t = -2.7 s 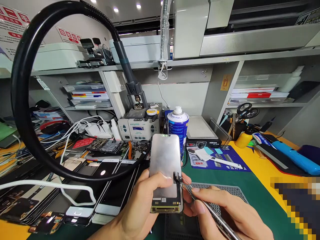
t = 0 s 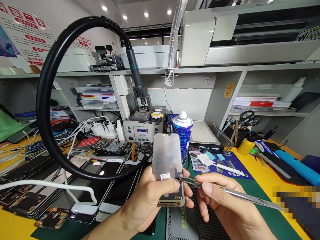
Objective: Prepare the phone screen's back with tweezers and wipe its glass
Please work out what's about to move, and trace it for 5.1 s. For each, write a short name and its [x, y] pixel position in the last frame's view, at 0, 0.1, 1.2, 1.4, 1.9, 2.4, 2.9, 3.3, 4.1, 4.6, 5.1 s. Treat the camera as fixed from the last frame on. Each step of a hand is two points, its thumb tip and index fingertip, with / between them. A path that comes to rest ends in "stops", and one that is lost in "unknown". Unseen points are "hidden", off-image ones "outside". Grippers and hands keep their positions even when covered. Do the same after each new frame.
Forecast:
phone screen with silver back: [168, 169] [168, 169] [166, 168] [165, 167] [170, 164] [185, 176] [173, 172] [174, 175] [172, 172] stops
metal tweezers: [230, 192] [231, 192] [238, 196] [235, 192] [243, 187] [227, 202] [227, 205] [225, 214] [226, 207] [221, 202] [243, 158]
left hand: [181, 181]/[187, 175] [182, 179]/[187, 174] [181, 176]/[188, 180] [182, 175]/[185, 176] [180, 175]/[183, 173] [186, 190]/[195, 173] [187, 186]/[186, 195] [187, 187]/[182, 191] [185, 183]/[183, 193] [187, 185]/[183, 194] [193, 185]/[191, 186]
right hand: [204, 182]/[195, 180] [205, 181]/[195, 179] [212, 186]/[205, 186] [215, 178]/[202, 180] [208, 171]/[210, 202] [190, 187]/[188, 192] [193, 190]/[188, 192] [194, 192]/[191, 193] [192, 193]/[189, 196] [193, 192]/[188, 189] [212, 164]/[208, 170]

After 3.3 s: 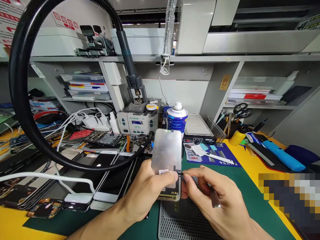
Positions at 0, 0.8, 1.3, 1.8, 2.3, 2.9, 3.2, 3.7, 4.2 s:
metal tweezers: [214, 197] [215, 191] [211, 187] [234, 146] [235, 148] [231, 146] [210, 169] [197, 169] [203, 171]
left hand: [180, 175]/[174, 178] [177, 171]/[175, 180] [179, 172]/[175, 181] [185, 173]/[184, 174] [185, 177]/[185, 178] [184, 175]/[186, 182] [184, 175]/[184, 174] [178, 165]/[177, 170] [182, 166]/[182, 171]
right hand: [186, 178]/[183, 180] [184, 180]/[181, 183] [185, 179]/[181, 177] [204, 153]/[200, 159] [206, 152]/[202, 156] [202, 152]/[202, 155] [185, 177]/[181, 173] [173, 179]/[181, 181] [177, 181]/[190, 187]

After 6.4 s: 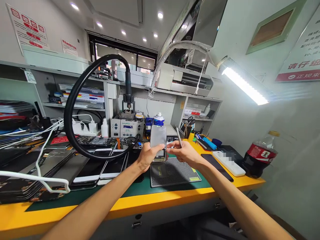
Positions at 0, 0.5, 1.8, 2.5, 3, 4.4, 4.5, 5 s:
right hand: [167, 150]/[167, 149] [165, 147]/[167, 148] [164, 144]/[164, 150] [165, 149]/[165, 152] [165, 148]/[166, 151] [166, 146]/[166, 150] stops

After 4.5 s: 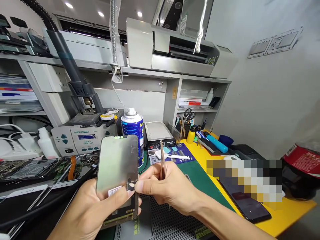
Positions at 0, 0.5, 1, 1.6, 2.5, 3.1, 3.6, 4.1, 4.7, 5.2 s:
left hand: [132, 191]/[140, 177] [133, 191]/[139, 173] [135, 193]/[142, 172] [138, 187]/[144, 183] [135, 191]/[133, 196] [136, 186]/[136, 193] [136, 189]/[130, 202] [138, 183]/[132, 197] [137, 183]/[132, 198] [138, 183]/[134, 194]
right hand: [133, 194]/[139, 195] [133, 195]/[142, 196] [133, 193]/[138, 195] [134, 188]/[141, 192] [136, 183]/[147, 191] [138, 182]/[147, 191] [137, 182]/[147, 189] [136, 184]/[145, 189] [136, 182]/[145, 189] [136, 178]/[149, 189]

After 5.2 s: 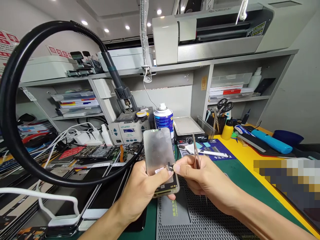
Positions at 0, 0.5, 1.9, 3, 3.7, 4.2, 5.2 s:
left hand: [175, 170]/[172, 179] [176, 172]/[174, 179] [174, 171]/[172, 183] [174, 175]/[174, 189] [174, 174]/[172, 182] [172, 173]/[175, 174] [173, 168]/[174, 178]
right hand: [173, 165]/[186, 177] [176, 173]/[182, 176] [175, 167]/[181, 178] [174, 179]/[177, 177] [175, 168]/[181, 179] [175, 165]/[189, 179] [174, 167]/[189, 178]

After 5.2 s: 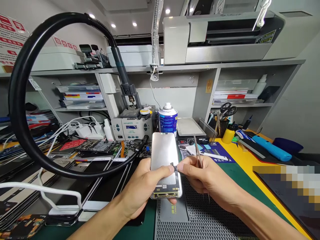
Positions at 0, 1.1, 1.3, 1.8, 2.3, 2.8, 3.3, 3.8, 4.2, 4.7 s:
right hand: [178, 165]/[191, 177] [185, 174]/[186, 174] [185, 170]/[197, 178] [180, 171]/[188, 178] [179, 173]/[188, 180] [177, 172]/[188, 179] [177, 172]/[187, 179] [177, 172]/[188, 178] [177, 173]/[187, 178] [181, 180]/[186, 180]

